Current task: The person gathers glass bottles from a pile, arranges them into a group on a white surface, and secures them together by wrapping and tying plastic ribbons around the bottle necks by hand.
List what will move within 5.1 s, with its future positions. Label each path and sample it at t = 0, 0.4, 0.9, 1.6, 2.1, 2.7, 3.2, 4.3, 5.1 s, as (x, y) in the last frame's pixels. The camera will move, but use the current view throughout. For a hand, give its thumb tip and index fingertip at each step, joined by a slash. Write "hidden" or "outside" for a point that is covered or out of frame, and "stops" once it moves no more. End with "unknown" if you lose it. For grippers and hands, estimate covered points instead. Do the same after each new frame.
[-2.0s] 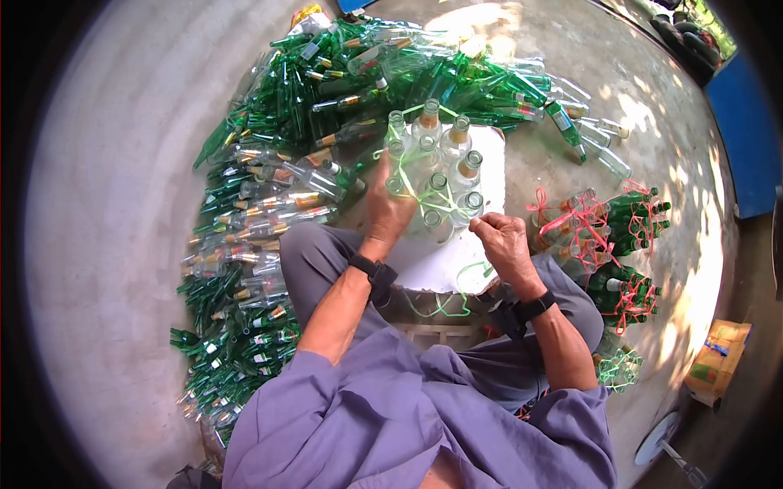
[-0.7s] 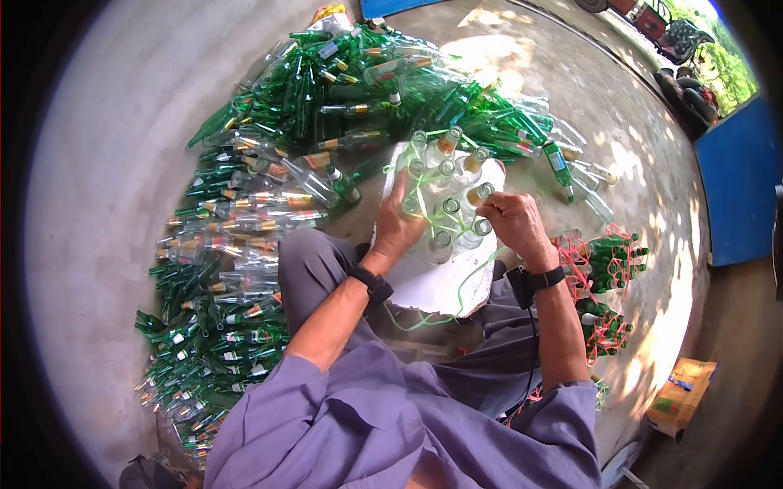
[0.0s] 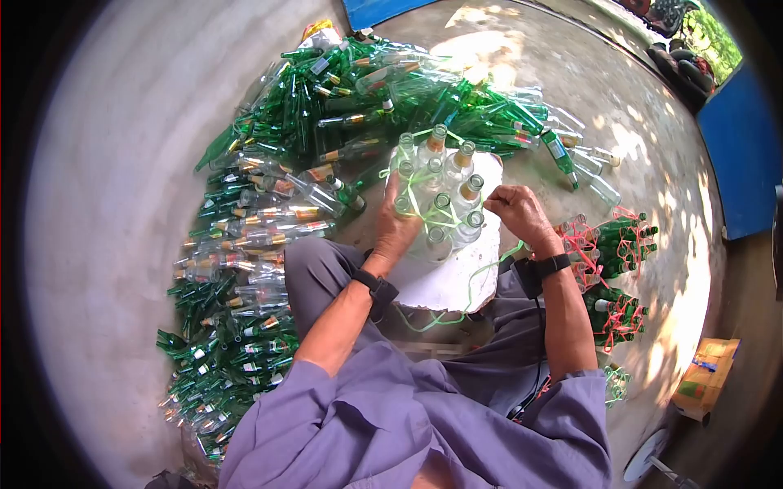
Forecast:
light green plastic ribbon: (476, 210) (475, 203) (474, 202) (474, 203) (466, 201) (459, 194) (457, 190) (459, 193) (474, 207)
left hand: (415, 206)/(397, 169) (412, 218)/(399, 179) (447, 207)/(463, 193) (464, 212)/(471, 201) (451, 197)/(451, 189) (426, 172)/(426, 164) (419, 150)/(426, 148) (420, 152)/(433, 154) (469, 201)/(461, 175)
right hand: (488, 205)/(490, 205) (483, 204)/(482, 203) (471, 200)/(473, 206) (471, 201)/(466, 203) (473, 204)/(475, 213) (473, 200)/(477, 213) (469, 199)/(465, 209) (477, 204)/(473, 215) (481, 208)/(476, 218)

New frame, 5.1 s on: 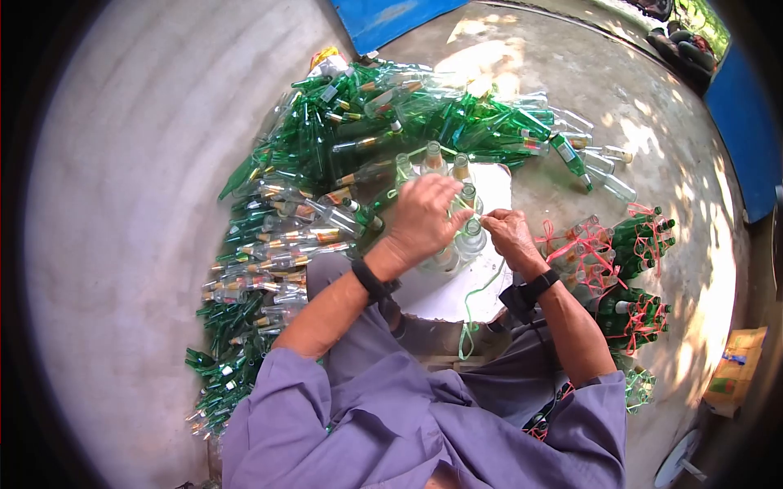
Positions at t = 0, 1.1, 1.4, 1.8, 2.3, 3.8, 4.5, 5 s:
light green plastic ribbon: (476, 218) (484, 219) (486, 220) (485, 220) (483, 217) (487, 226) (490, 220) (460, 190)
left hand: (465, 212)/(457, 188) (480, 228)/(473, 203) (482, 227)/(474, 203) (480, 227)/(473, 202) (463, 236)/(457, 185) (456, 236)/(450, 189) (458, 234)/(450, 192) (458, 230)/(449, 189)
right hand: (482, 218)/(480, 228) (493, 225)/(494, 228) (497, 226)/(498, 229) (497, 226)/(500, 230) (495, 226)/(498, 232) (498, 232)/(503, 240) (503, 228)/(503, 234) (468, 183)/(472, 182)

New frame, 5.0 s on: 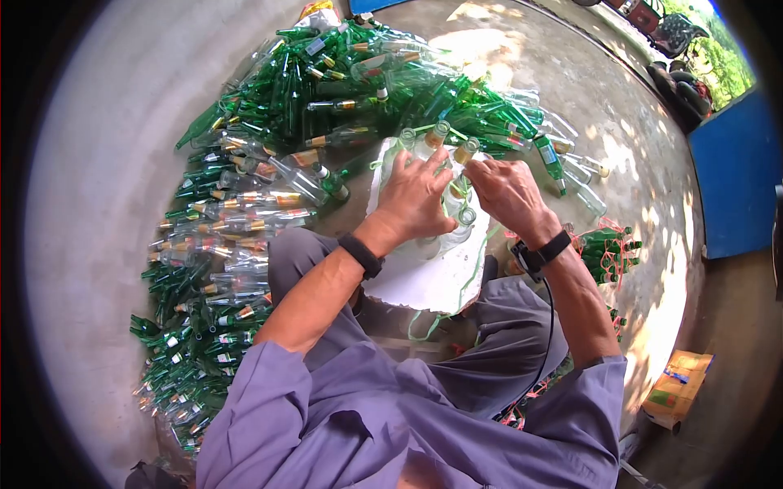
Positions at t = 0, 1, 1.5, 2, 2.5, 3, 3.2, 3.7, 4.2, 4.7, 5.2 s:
light green plastic ribbon: (467, 182) (465, 186) (473, 182) (462, 170) (464, 170) (457, 167) (456, 166) (451, 165) (446, 161) (448, 163) (455, 165)
left hand: (452, 221)/(448, 176) (452, 225)/(455, 180) (451, 223)/(456, 176) (448, 189)/(455, 161) (452, 174)/(456, 169) (447, 170)/(453, 162) (442, 171)/(447, 162) (428, 164)/(424, 158) (416, 147)/(417, 141) (418, 154)/(424, 154) (438, 171)/(444, 160)
right hand: (477, 176)/(482, 177) (463, 161)/(466, 156) (479, 173)/(481, 187) (465, 168)/(461, 176) (458, 166)/(456, 175) (456, 167)/(455, 176) (456, 166)/(453, 175) (459, 166)/(452, 176) (455, 165)/(449, 173) (454, 165)/(451, 177) (460, 167)/(461, 179)

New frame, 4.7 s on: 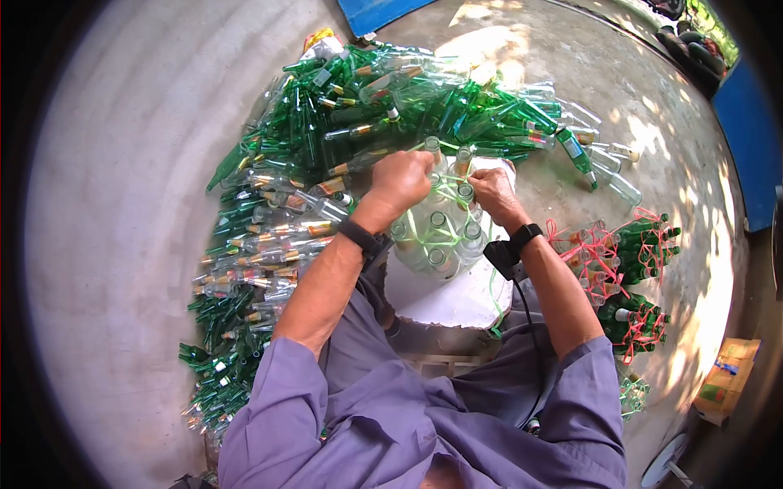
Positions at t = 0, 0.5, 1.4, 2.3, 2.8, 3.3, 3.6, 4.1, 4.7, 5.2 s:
light green plastic ribbon: (454, 178) (461, 180) (463, 155) (444, 149) (448, 147) (455, 152) (461, 154) (475, 218) (466, 232) (466, 236)
left hand: (419, 176)/(426, 174) (440, 190)/(445, 178) (440, 186)/(445, 180) (434, 186)/(441, 179) (440, 189)/(442, 168) (455, 271)/(402, 216) (441, 264)/(391, 207) (380, 230)/(351, 187) (385, 190)/(389, 152) (370, 216)/(355, 186)
right hand: (461, 180)/(462, 192) (469, 180)/(474, 192) (473, 155)/(487, 168) (448, 147)/(455, 150) (451, 140)/(457, 153) (458, 141)/(460, 157) (465, 146)/(467, 164) (485, 188)/(485, 207) (471, 236)/(470, 246) (470, 238)/(471, 238)

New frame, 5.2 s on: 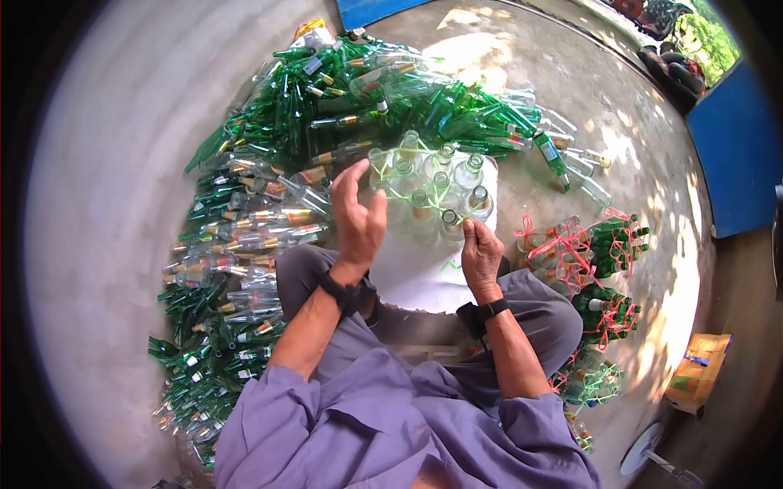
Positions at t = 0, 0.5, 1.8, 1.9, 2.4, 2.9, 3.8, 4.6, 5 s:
light green plastic ribbon: (462, 220) (470, 224) (470, 237) (470, 236) (468, 234) (483, 235) (477, 234) (484, 219) (491, 204)
left hand: (378, 194)/(365, 164) (461, 233)/(472, 221) (472, 224)/(478, 221) (472, 222)/(477, 221) (472, 221)/(477, 219) (472, 219)/(478, 218) (470, 218)/(477, 217) (474, 219)/(477, 219) (472, 218)/(487, 191)
right hand: (466, 222)/(466, 222) (470, 232)/(470, 229) (458, 241)/(462, 226) (455, 239)/(459, 228) (455, 248)/(460, 240) (470, 223)/(490, 197) (471, 227)/(479, 212) (481, 223)/(478, 224) (499, 205)/(508, 216)

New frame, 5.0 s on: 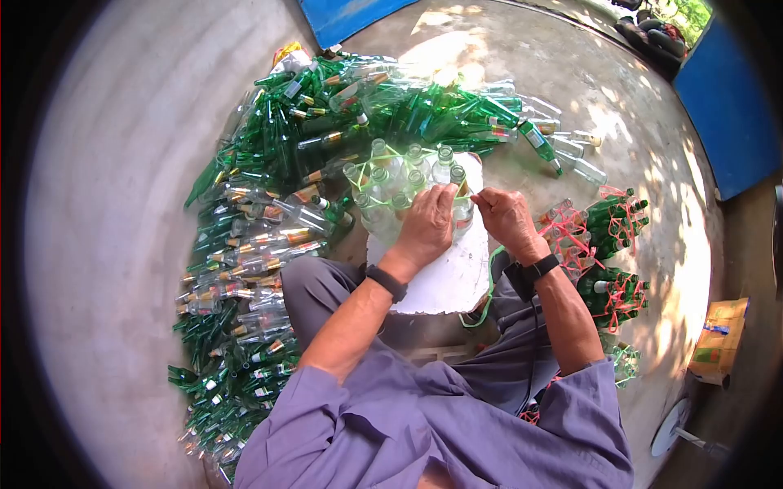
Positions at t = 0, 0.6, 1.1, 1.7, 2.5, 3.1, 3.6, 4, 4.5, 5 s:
light green plastic ribbon: (466, 198) (457, 194) (452, 197) (448, 197) (443, 193) (433, 190) (442, 191) (455, 198) (466, 198) (473, 196)
left hand: (449, 215)/(458, 186) (449, 209)/(452, 176) (445, 207)/(451, 184) (433, 196)/(452, 187) (423, 185)/(431, 179) (401, 169)/(404, 165) (402, 167)/(408, 166) (438, 193)/(420, 163) (449, 209)/(439, 160) (450, 210)/(445, 176)
right hand: (474, 198)/(485, 208) (459, 196)/(464, 205) (450, 200)/(454, 214) (445, 199)/(452, 216) (451, 197)/(453, 212) (451, 194)/(451, 203) (457, 195)/(462, 203) (469, 199)/(475, 210) (479, 199)/(491, 210) (488, 198)/(499, 208)

